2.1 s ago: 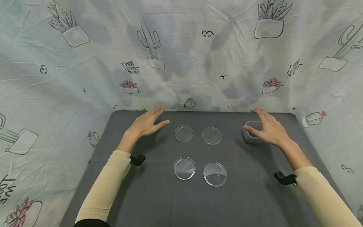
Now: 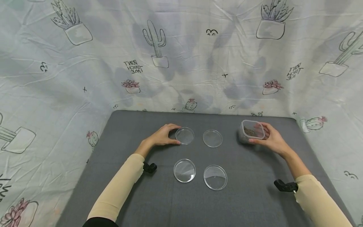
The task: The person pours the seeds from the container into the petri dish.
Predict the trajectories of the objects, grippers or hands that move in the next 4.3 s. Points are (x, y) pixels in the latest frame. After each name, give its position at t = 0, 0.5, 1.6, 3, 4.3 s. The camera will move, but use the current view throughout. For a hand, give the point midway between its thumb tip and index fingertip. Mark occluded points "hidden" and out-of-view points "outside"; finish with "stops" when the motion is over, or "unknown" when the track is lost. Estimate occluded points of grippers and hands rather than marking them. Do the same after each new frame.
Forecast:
clear square plastic seed container: (252, 132) (236, 121) (204, 117) (195, 121) (193, 119)
right hand: (254, 132) (238, 120) (204, 117) (191, 121) (190, 120)

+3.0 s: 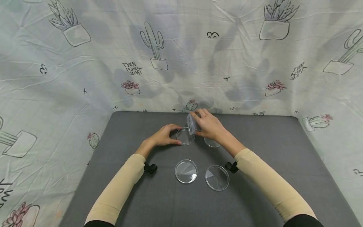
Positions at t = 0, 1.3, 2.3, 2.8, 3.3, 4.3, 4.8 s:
clear square plastic seed container: (194, 124) (193, 122) (192, 123) (192, 123) (195, 121) (255, 125) (269, 131)
right hand: (191, 123) (189, 122) (187, 121) (189, 122) (195, 121) (258, 124) (270, 129)

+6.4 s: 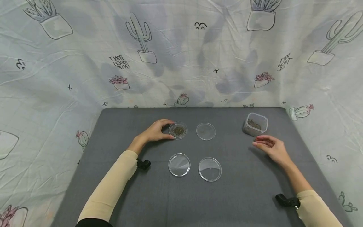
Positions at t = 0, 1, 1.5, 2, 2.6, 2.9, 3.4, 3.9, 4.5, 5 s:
clear round petri dish lid: (206, 131) (206, 131) (206, 131) (206, 131) (209, 126) (210, 123) (209, 122) (207, 124) (203, 122) (193, 123)
right hand: (255, 142) (214, 129) (208, 132) (206, 131) (209, 125) (210, 123) (210, 121) (207, 123) (201, 122) (190, 121)

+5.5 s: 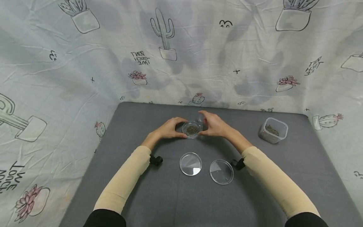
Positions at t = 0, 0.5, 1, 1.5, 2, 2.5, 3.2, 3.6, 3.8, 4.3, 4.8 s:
clear round petri dish lid: (201, 123) (191, 127) stops
left hand: (187, 129) (186, 129) (185, 128) (183, 128) (185, 129) (185, 130) (185, 129) (179, 134) (178, 137) (182, 157) (190, 159)
right hand: (196, 123) (186, 128) (184, 128) (184, 129) (183, 130) (184, 130) (188, 128) (205, 125) (218, 128) (257, 145) (280, 136)

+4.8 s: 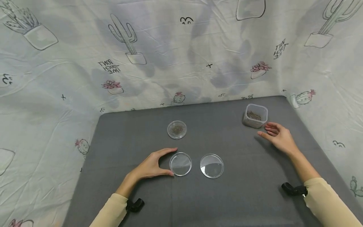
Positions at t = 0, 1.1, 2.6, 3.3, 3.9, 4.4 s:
clear square plastic seed container: (255, 116) (256, 118) (230, 123) (208, 136) (193, 140) (188, 146)
right hand: (263, 128) (260, 118) (233, 125) (211, 136) (194, 141) (188, 144)

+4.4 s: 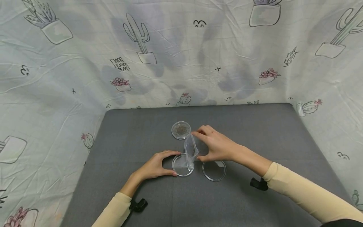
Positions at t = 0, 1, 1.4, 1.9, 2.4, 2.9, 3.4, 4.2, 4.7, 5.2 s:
clear square plastic seed container: (193, 148) (189, 152) (187, 154) (185, 155) (186, 153) (191, 146) (203, 137) (242, 130) (246, 131) (247, 132)
right hand: (193, 146) (185, 152) (184, 155) (182, 155) (182, 154) (190, 145) (204, 136) (245, 131) (250, 132) (251, 133)

